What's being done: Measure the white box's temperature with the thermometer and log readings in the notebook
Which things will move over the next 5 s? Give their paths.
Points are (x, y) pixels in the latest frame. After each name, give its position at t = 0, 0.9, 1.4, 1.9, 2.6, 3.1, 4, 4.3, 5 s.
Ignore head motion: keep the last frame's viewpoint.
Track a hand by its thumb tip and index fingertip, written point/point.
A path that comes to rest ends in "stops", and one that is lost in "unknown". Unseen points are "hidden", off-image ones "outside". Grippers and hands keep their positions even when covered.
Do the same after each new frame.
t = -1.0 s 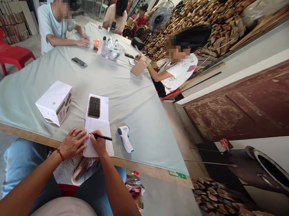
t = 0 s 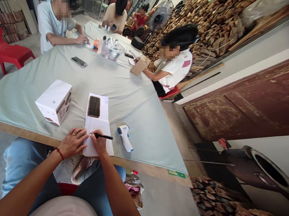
white Super Meal box: (55, 103) (55, 103) (55, 103) (54, 103) (75, 114) (75, 114) (61, 102) (57, 99) (57, 99)
white and blue infrared thermometer: (125, 137) (125, 137) (125, 137) (124, 132) (85, 132) (84, 131) (115, 134) (125, 130) (126, 135)
black pen: (102, 136) (102, 136) (106, 140) (107, 137) (107, 137) (107, 137) (107, 137) (107, 137) (119, 134)
left hand: (85, 145)/(89, 136) (86, 144)/(89, 136) (74, 135)/(67, 127) (60, 119)/(46, 112) (65, 123)/(65, 115) (66, 124)/(65, 115) unknown
right hand: (93, 134)/(92, 136) (94, 134)/(93, 136) (103, 130)/(100, 126) (118, 134)/(122, 127) (80, 139)/(82, 144) (80, 138)/(80, 142) (111, 135)/(110, 130) (121, 134)/(126, 130) (119, 132)/(117, 123)

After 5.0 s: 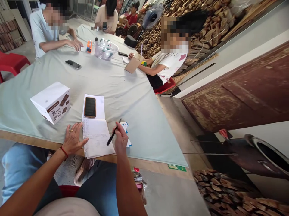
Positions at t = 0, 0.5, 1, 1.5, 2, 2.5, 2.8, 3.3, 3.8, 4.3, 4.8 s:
black pen: (113, 133) (117, 145) (106, 150) (105, 150) (93, 114) (92, 109) (90, 115) (103, 136) (98, 137) stops
left hand: (87, 138)/(83, 124) (87, 140)/(84, 127) (86, 137)/(83, 125) (87, 130)/(86, 122) (89, 132)/(88, 123) (90, 133)/(88, 122) (90, 133)/(86, 122) (82, 133)/(84, 128) (84, 136)/(85, 130) (84, 136)/(85, 130) unknown
right hand: (115, 131)/(113, 123) (113, 140)/(114, 137) (105, 145)/(104, 142) (106, 142)/(104, 139) (90, 114)/(95, 112) (85, 113)/(93, 108) (87, 113)/(93, 110) (93, 132)/(92, 131) (90, 135)/(89, 136) stops

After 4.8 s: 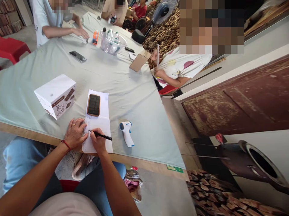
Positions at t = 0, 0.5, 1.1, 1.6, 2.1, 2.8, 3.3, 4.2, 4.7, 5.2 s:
white Super Meal box: (56, 97) (56, 97) (56, 97) (56, 97) (56, 97) (56, 97) (56, 97) (71, 109) stops
white and blue infrared thermometer: (126, 133) (126, 133) (126, 133) (126, 133) (126, 133) (126, 133) (126, 133) (126, 133) (126, 133) (109, 124)
black pen: (101, 135) (101, 135) (102, 135) (103, 135) (105, 137) (109, 125) stops
right hand: (93, 132)/(92, 133) (93, 132)/(92, 134) (93, 132)/(93, 133) (95, 132)/(94, 133) (98, 130)/(96, 129) (92, 113)/(101, 107) (87, 112)/(97, 105) (85, 121)/(88, 112) (112, 122)/(116, 117) (105, 128)/(104, 131)

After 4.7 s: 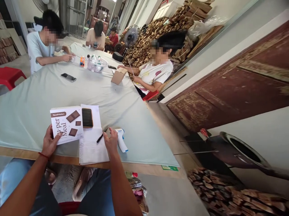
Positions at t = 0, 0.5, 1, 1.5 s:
white and blue infrared thermometer: (121, 139) (101, 135) (75, 139) (75, 140)
right hand: (105, 132)/(108, 127) (98, 139)/(98, 141) (72, 144)/(72, 147) (72, 144)/(72, 147)

